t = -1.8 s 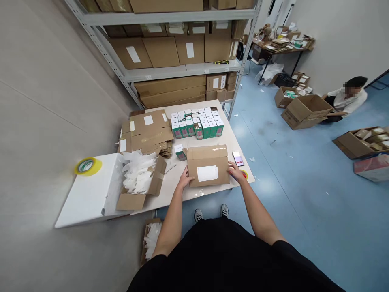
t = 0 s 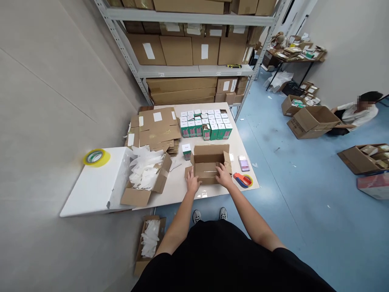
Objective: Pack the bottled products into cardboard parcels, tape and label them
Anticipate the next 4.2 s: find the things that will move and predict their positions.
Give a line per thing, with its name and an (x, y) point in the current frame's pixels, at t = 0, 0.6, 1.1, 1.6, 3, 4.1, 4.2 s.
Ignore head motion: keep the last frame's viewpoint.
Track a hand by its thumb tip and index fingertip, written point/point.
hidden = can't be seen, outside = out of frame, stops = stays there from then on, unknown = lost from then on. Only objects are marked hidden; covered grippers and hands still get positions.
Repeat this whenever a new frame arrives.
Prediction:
brown cardboard parcel box: (210, 165) (209, 168) (194, 181) (175, 207) (174, 201) (210, 166) (212, 165)
wad of white packing paper: hidden hidden hidden (159, 176) (157, 169) (207, 176) (207, 176)
left hand: (204, 182)/(201, 180) (201, 186)/(202, 186) (192, 203)/(193, 203) (175, 239)/(177, 238) (177, 232)/(178, 231) (205, 185)/(205, 185) (205, 183)/(206, 183)
right hand: (216, 177)/(214, 167) (222, 177)/(225, 164) (196, 178)/(192, 166) (163, 184)/(156, 176) (158, 171)/(155, 173) (221, 172)/(217, 162) (222, 171)/(218, 160)

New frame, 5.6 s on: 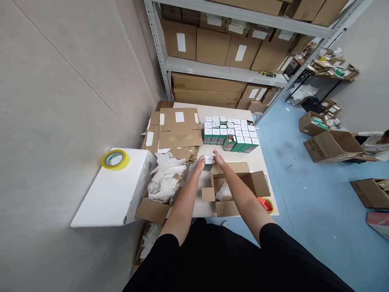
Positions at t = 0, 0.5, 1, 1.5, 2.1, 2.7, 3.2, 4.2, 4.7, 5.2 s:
brown cardboard parcel box: (233, 190) (233, 190) (233, 190) (233, 190) (234, 188) (230, 189) (220, 189) (205, 200) (205, 198) (212, 187)
green and white product carton: (208, 162) (203, 162) (202, 148) (223, 169) (225, 181) (219, 182) stops
small piece of white packing paper: hidden hidden hidden hidden hidden hidden hidden (161, 193) (165, 189) (215, 179)
right hand: (214, 150)/(211, 152) (207, 151)/(204, 152) (222, 152)/(219, 149) (250, 177)/(245, 172) (259, 189)/(257, 178) (247, 196)/(243, 182) (216, 198)/(213, 184) (165, 200)/(158, 195) (165, 192)/(165, 193) (219, 182)/(218, 183)

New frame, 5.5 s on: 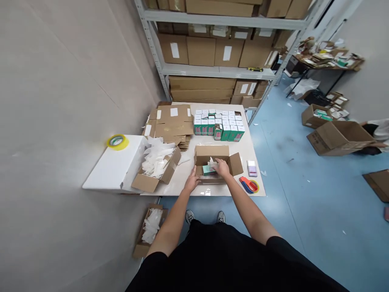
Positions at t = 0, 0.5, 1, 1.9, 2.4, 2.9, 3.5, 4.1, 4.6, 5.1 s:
left hand: (201, 182)/(200, 181) (202, 182)/(200, 175) (192, 175)/(183, 173) (194, 184)/(199, 169) (194, 183)/(198, 170) (200, 173)/(195, 163) (200, 161)/(194, 152) (201, 164)/(201, 160) (201, 169)/(201, 164) (208, 174)/(203, 166)
right hand: (214, 166)/(214, 161) (228, 172)/(228, 164) (245, 173)/(248, 167) (226, 183)/(227, 175) (233, 187)/(229, 177) (231, 175)/(233, 177) (231, 177)/(236, 174) (233, 176)/(237, 172) (228, 173)/(230, 166) (243, 177)/(244, 171)

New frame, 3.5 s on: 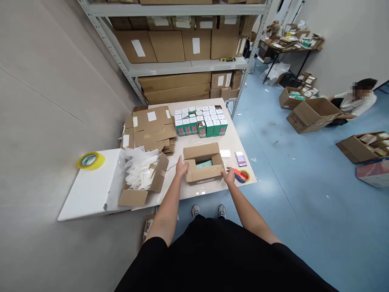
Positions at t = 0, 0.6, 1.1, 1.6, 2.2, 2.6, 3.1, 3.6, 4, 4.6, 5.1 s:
thin white paper strip: (172, 164) (172, 164) (172, 164) (172, 164) (172, 164) (172, 164) (172, 164) (172, 168) (172, 174) (151, 174) hidden
left hand: (188, 162)/(180, 155) (190, 165)/(189, 162) (191, 171)/(190, 165) (199, 174)/(193, 167) (198, 174)/(190, 167) (180, 187)/(172, 183) (173, 200)/(171, 195) (176, 193)/(178, 184) (172, 191)/(176, 187) (148, 186)/(151, 181) (135, 174)/(126, 167)
right hand: (222, 172)/(226, 168) (223, 171)/(227, 166) (218, 169)/(219, 161) (233, 169)/(233, 164) (237, 169)/(238, 163) (201, 164)/(200, 155) (175, 172)/(173, 164) (172, 169)/(171, 164) (176, 169)/(175, 170) (154, 167)/(152, 167) (147, 176)/(144, 174)

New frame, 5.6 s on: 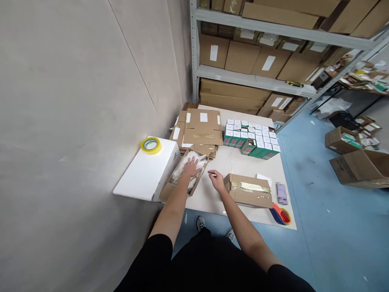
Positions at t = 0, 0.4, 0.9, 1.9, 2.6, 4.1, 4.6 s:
orange and blue tape dispenser: (280, 214) (280, 214) (280, 214) (280, 214) hidden (257, 192) (254, 192)
left hand: (201, 168)/(198, 159) (198, 170)/(199, 163) (198, 167)/(197, 161) (245, 196)/(239, 185) (242, 194)/(236, 183) (243, 197)/(238, 185) (256, 183)/(253, 183)
right hand: (210, 173)/(207, 172) (210, 178)/(208, 177) (210, 174)/(207, 170) (259, 199)/(257, 190) unknown

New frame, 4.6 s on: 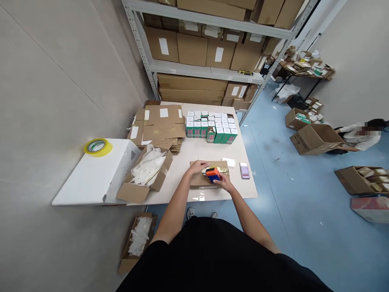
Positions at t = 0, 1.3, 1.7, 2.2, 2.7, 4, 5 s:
brown cardboard parcel box: (208, 174) (208, 174) (208, 174) (208, 174) (208, 174) (217, 172) (199, 170)
orange and blue tape dispenser: (213, 174) (218, 170) (210, 171) (208, 170) (208, 170) (239, 171) (215, 166)
left hand: (210, 165)/(210, 166) (188, 160)/(188, 160) (183, 170)/(183, 171) (186, 173)/(186, 175) (187, 173)/(185, 173) (200, 170)/(199, 172) (180, 169)/(178, 171)
right hand: (213, 181)/(212, 176) (219, 172)/(222, 172) (209, 170)/(218, 172) (206, 170)/(214, 169) (208, 168)/(214, 169) (238, 170)/(244, 169) (215, 164)/(221, 166)

